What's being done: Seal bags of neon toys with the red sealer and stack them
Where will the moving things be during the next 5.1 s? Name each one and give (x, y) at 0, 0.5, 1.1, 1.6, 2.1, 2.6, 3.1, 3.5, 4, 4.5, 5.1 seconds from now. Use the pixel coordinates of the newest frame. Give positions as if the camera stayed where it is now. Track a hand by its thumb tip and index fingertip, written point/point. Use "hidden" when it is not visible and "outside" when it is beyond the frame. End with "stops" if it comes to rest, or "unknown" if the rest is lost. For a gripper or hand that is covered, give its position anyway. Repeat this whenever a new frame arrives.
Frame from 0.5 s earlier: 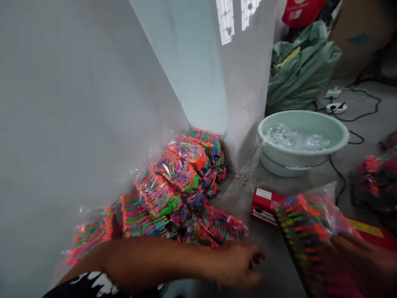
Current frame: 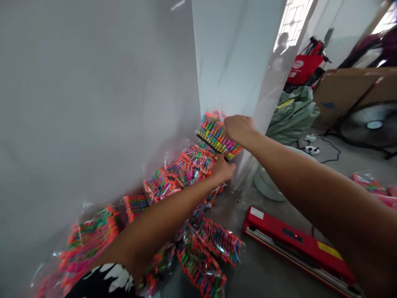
clear bag of neon toys: (220, 240) (220, 240) (229, 232) (274, 251) (279, 254) (283, 276) (292, 279) (289, 255) (302, 263) (309, 266) (317, 282)
right hand: (223, 126)/(228, 129) (241, 190)/(242, 185) (255, 236)/(253, 243) (298, 278)/(294, 258) (294, 281)/(300, 249) unknown

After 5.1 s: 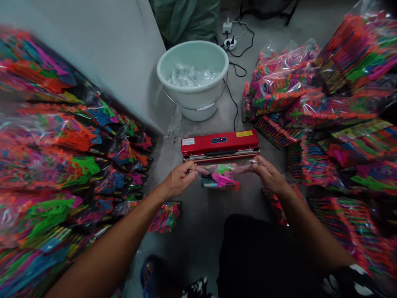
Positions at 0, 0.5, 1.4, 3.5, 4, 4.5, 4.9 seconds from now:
clear bag of neon toys: (220, 176) (226, 195) (227, 183) (228, 185) (227, 183) (226, 182) (228, 179)
clear plastic offcut strip: hidden hidden hidden hidden hidden (239, 145) (191, 113)
left hand: (201, 172)/(192, 176) (205, 165)/(201, 168) (206, 163)/(207, 165) (243, 144)/(241, 147) unknown
right hand: (253, 164)/(254, 169) (240, 163)/(243, 165) (238, 155)/(240, 160) (222, 156)/(219, 151) unknown

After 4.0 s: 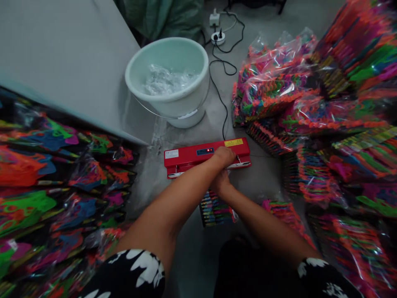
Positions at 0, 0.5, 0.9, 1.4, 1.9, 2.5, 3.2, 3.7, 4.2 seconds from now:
clear bag of neon toys: (215, 205) (214, 203) (214, 201) (213, 200) (215, 202) (215, 214) (219, 216) (210, 204) (161, 233)
clear plastic offcut strip: hidden (227, 160) (157, 136) (173, 169) (167, 165) (158, 145) (165, 66) hidden hidden

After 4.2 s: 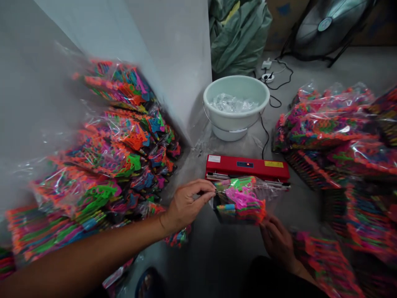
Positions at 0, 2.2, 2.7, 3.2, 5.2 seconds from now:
clear bag of neon toys: (241, 199) (245, 211) (245, 210) (249, 208) (153, 173)
left hand: (215, 193)/(216, 194) (225, 180)/(222, 181) (233, 180)/(230, 183) unknown

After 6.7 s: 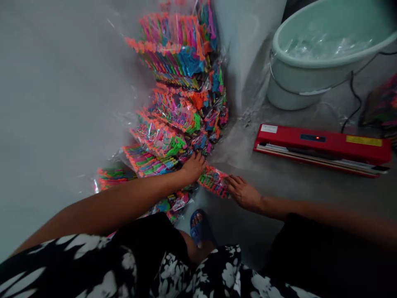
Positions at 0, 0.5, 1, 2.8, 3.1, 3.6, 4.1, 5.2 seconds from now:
clear bag of neon toys: (214, 180) (242, 182) (272, 179) (283, 174) (290, 168) (303, 165) (298, 189) (295, 183)
left hand: (202, 169)/(207, 165) (230, 169)/(228, 166) (292, 167)/(293, 163) (280, 153)/(284, 153) (281, 151)/(274, 151) (305, 143)/(295, 145) (300, 149)/(287, 151) (285, 149)/(280, 153)
right hand: (230, 191)/(223, 186) (264, 191)/(260, 178) (281, 163)/(276, 166) (288, 191)/(289, 171) (335, 176)/(335, 178) (347, 171)/(339, 161) (336, 154)/(331, 163) (331, 158)/(330, 165)

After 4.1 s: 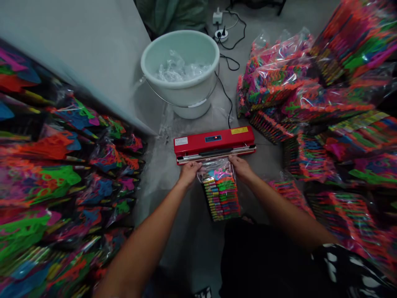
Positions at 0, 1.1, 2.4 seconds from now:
clear bag of neon toys: (221, 192) (220, 184) (222, 182)
left hand: (204, 162)/(198, 165) (200, 161)/(200, 165) (197, 155)/(192, 156)
right hand: (228, 155)/(229, 162) (229, 157)/(231, 162) (223, 152)/(224, 153)

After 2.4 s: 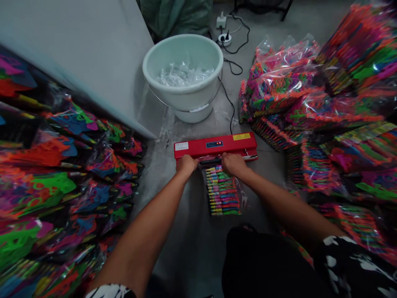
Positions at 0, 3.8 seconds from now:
right hand: (225, 159)/(225, 159) outside

